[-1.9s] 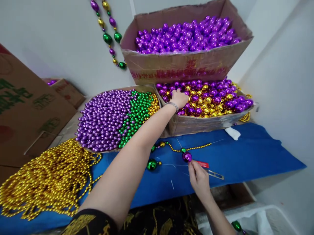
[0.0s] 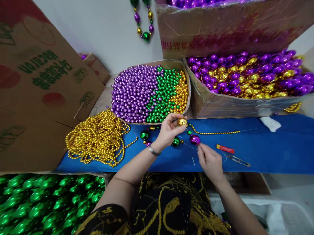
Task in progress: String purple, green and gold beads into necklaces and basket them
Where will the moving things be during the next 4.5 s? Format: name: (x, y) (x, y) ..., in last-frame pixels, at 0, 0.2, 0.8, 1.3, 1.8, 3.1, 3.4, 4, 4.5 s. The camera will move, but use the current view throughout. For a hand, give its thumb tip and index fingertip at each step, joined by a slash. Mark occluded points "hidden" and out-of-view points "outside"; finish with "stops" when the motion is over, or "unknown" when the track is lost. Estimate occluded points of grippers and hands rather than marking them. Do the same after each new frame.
partly strung bead necklace: (148, 137) (148, 137) (148, 137) (148, 137) (148, 137) (148, 137) (148, 137) (148, 137) (162, 136)
long threading needle: (188, 131) (188, 130) (183, 131) (182, 131) (193, 141) (186, 133) (189, 139) (192, 135) (201, 142)
large purple bead: (195, 140) (194, 139) (190, 140) (188, 140) (193, 138) (190, 145) (190, 148) (188, 146) (176, 144)
large gold bead: (182, 122) (183, 124) (176, 125) (176, 126) (191, 127) (186, 138) (189, 142) (187, 143) (191, 149)
small purple bead: hidden hidden hidden hidden hidden (184, 131) (187, 137) (192, 145) (196, 150)
left hand: (187, 126)/(181, 118) (185, 126)/(180, 118) (179, 126)/(173, 118) (179, 128)/(173, 119) (166, 103)/(166, 97) (185, 132)/(185, 130) (189, 137)/(189, 136) (191, 134)/(192, 134) (198, 155)/(199, 143)
right hand: (199, 148)/(196, 145) (197, 147)/(195, 144) (195, 146)/(193, 143) (194, 146)/(192, 143) (192, 143)/(191, 143) (192, 146)/(193, 144) (191, 149)/(192, 146) (198, 144)/(195, 138) (204, 142)/(200, 143)

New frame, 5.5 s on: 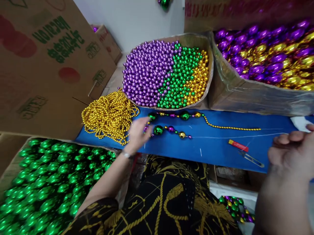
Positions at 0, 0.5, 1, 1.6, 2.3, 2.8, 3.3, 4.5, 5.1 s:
long threading needle: (233, 125) (243, 119) (206, 120) (172, 135) (178, 137) (182, 138) (190, 122) (202, 119) (201, 125)
large green bead: hidden hidden hidden (153, 121) (166, 125) (171, 127) (197, 131) (208, 130) (205, 131)
small gold bead: hidden hidden hidden hidden hidden hidden hidden (194, 110) (198, 120)
left hand: (150, 131)/(151, 122) (101, 165)/(100, 166) unknown
right hand: outside/(311, 130) (236, 126)/(231, 126) (205, 135)/(200, 133) (183, 147)/(180, 145) (184, 145)/(182, 142) (187, 144)/(183, 141) (200, 141)/(198, 140) (215, 141)/(211, 140) (212, 140)/(209, 138)

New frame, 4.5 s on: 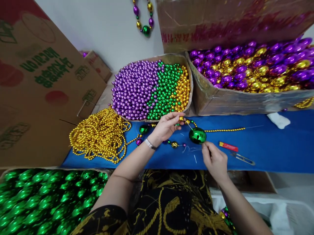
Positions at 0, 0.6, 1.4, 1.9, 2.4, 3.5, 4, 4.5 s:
long threading needle: (189, 126) (190, 131) (219, 122) (214, 126) (203, 136) (185, 145) (184, 146) (181, 134)
large green bead: (198, 136) (196, 137) (195, 147) stops
small gold bead: (182, 118) (187, 127) (201, 152) stops
large purple bead: hidden hidden (234, 78) (209, 85) (169, 137) (170, 138) (174, 141) (191, 143)
left hand: (181, 117)/(183, 115) (189, 127)/(189, 124) (239, 81)/(236, 82) (215, 90)/(217, 78) (167, 136)/(169, 131) (173, 139)/(173, 132) (176, 142)/(177, 134) (166, 108)/(168, 107)
right hand: (204, 146)/(200, 145) (202, 145)/(199, 143) (216, 132)/(209, 129) (218, 139)/(211, 136) (210, 147)/(205, 142) (195, 152)/(191, 149) (192, 152)/(188, 149) (197, 149)/(195, 147)

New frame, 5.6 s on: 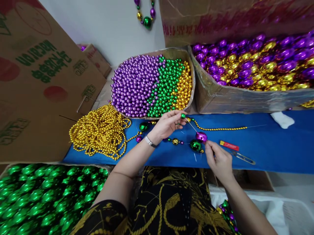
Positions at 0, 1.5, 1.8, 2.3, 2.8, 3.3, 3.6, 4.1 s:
long threading needle: (192, 127) (217, 120) (208, 122) (197, 127) (204, 127) (211, 127) (212, 126) (215, 126)
large purple bead: (202, 137) (225, 135) (217, 136) (209, 139) (213, 139) (217, 139) (219, 139) (221, 140)
small green bead: (183, 116) (221, 127) (212, 129) (204, 132) (209, 133) (213, 133) (215, 132) (217, 132)
large gold bead: hidden (242, 60) (201, 103) (186, 119) (282, 189) hidden hidden hidden
left hand: (184, 114)/(185, 114) (242, 66)/(244, 58) (199, 100)/(201, 103) (192, 127)/(188, 114) (277, 200)/(299, 196) (256, 69)/(260, 66) (254, 73)/(252, 69) (274, 80)/(282, 79)
right hand: (207, 146)/(203, 143) (230, 143)/(224, 142) (222, 146)/(217, 144) (213, 148)/(209, 146) unknown

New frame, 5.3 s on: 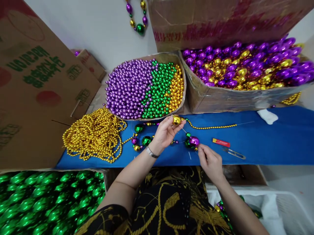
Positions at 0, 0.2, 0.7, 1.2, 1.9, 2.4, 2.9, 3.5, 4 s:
long threading needle: (184, 130) (186, 131) (183, 132) (191, 144) (179, 124) (172, 127) (176, 140) (188, 145) (198, 143)
large purple bead: (194, 141) (194, 140) (189, 141) (188, 139) (186, 142) (184, 144) (184, 151) (180, 152) hidden
small green bead: (188, 135) (188, 134) (186, 135) (190, 134) (185, 136) (181, 138) (183, 147) hidden hidden
large gold bead: (177, 120) (180, 124) (176, 127) (187, 128) (180, 129) (175, 132) (177, 143) (180, 148) hidden
small purple bead: hidden hidden hidden hidden (155, 110) (166, 123) (173, 137) hidden hidden
left hand: (174, 116)/(177, 117) (180, 124)/(179, 120) (177, 127)/(175, 122) (178, 134)/(179, 121) (154, 110)/(156, 108) (167, 122)/(167, 119) (175, 137)/(173, 132) (184, 145)/(183, 145) (197, 151)/(197, 134)
right hand: (199, 149)/(195, 146) (199, 148)/(196, 144) (196, 147)/(193, 145) (189, 145)/(188, 144) (190, 149)/(189, 149) (189, 152)/(187, 151) (188, 154)/(189, 152) (192, 151)/(188, 145) (197, 144)/(194, 141)

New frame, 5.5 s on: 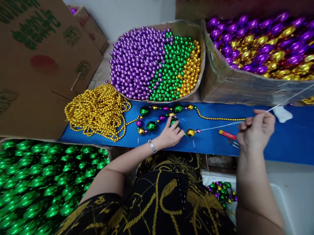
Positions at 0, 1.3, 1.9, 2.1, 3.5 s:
partly strung bead necklace: (167, 117) (156, 116) stops
long threading needle: (292, 97) (215, 105) (187, 123) (165, 133) (182, 132)
large green bead: (174, 123) (155, 123) stops
large green bead: hidden hidden (82, 147) (131, 122) (172, 122)
left hand: (181, 137)/(182, 134) (100, 158)/(100, 158) (92, 145)/(83, 142) (122, 120)/(129, 114) (168, 122)/(169, 115)
right hand: (262, 110)/(257, 114) (209, 118)/(205, 118) (189, 132)/(186, 127) (178, 144)/(173, 139) (187, 141)/(183, 137)

